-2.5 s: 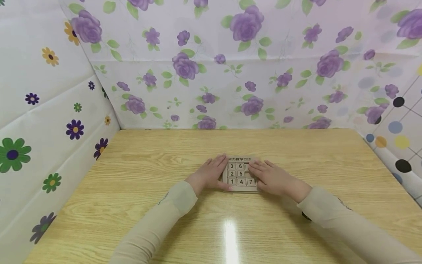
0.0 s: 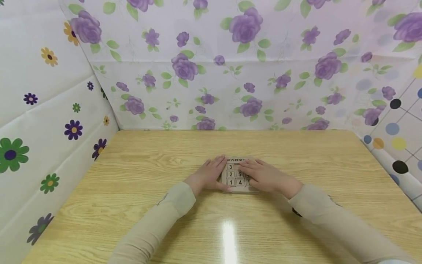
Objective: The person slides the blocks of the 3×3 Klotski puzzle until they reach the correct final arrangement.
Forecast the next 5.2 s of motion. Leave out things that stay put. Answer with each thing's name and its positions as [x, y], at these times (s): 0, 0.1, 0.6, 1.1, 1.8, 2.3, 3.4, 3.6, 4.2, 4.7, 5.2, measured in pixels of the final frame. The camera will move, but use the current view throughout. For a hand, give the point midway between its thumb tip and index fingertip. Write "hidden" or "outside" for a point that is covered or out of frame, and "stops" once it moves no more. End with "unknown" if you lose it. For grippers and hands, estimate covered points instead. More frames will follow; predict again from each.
wooden number 1 tile: [231, 183] [231, 183] [231, 183] [231, 183] [231, 183] [231, 183] [231, 182] [231, 182] [231, 180] [231, 175] [231, 174]
wooden number 3 tile: [231, 166] [231, 166] [231, 167] [239, 167] stops
right hand: [240, 171] [236, 171] [231, 172] [239, 172] [233, 180] [231, 172] unknown

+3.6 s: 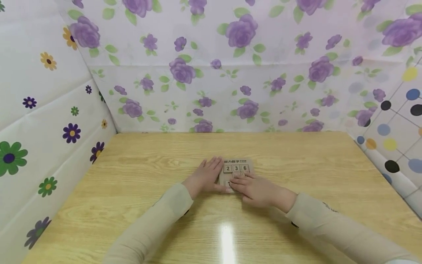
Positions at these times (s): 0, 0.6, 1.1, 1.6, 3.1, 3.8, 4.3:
wooden number 4 tile: hidden hidden hidden [238, 183] [229, 183] stops
right hand: [233, 188] [232, 185] [232, 180] [240, 188] [243, 188] [244, 182] [246, 191]

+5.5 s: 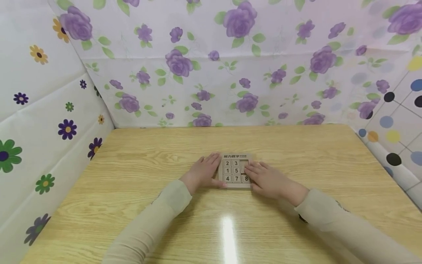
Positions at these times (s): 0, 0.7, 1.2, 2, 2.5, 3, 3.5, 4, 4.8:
right hand: [244, 175] [237, 170] [238, 169] [229, 169] [231, 169] [233, 171] [229, 173] [228, 169] [231, 181]

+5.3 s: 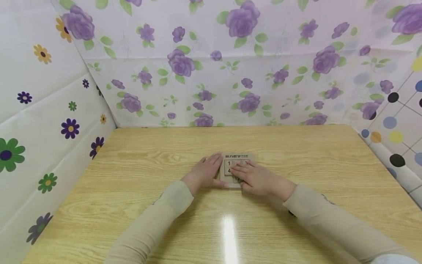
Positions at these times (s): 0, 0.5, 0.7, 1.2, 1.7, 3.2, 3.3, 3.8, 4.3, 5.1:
wooden number 2 tile: [237, 163] [237, 163] [237, 163] [237, 163] [237, 163] [237, 163] [237, 163] [237, 163] [236, 163] [229, 164]
right hand: [233, 175] [243, 174] [245, 175] [245, 174] [231, 175] [230, 172] [231, 174] [232, 177] [234, 170] [235, 168]

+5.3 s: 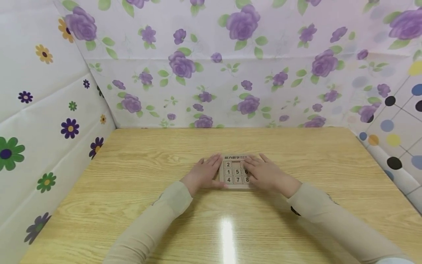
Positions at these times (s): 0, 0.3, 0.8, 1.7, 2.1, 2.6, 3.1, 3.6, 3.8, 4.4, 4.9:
wooden number 3 tile: [245, 164] [245, 164] [237, 164] stops
right hand: [242, 168] [242, 169] [238, 170] [245, 171] [244, 171] [247, 184] [245, 177] [238, 186] [239, 187] [245, 185] [231, 187]

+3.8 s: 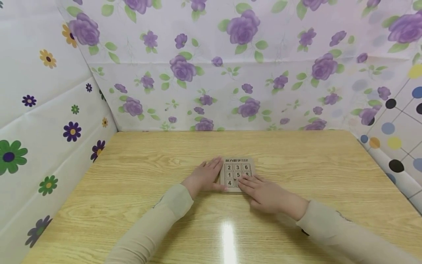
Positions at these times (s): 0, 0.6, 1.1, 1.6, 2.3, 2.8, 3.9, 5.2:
wooden number 4 tile: [229, 183] [229, 183] [231, 183] [239, 183] hidden hidden hidden hidden
right hand: [240, 189] [246, 188] [232, 189] [242, 189] [231, 179] [233, 189] [230, 182] [227, 175]

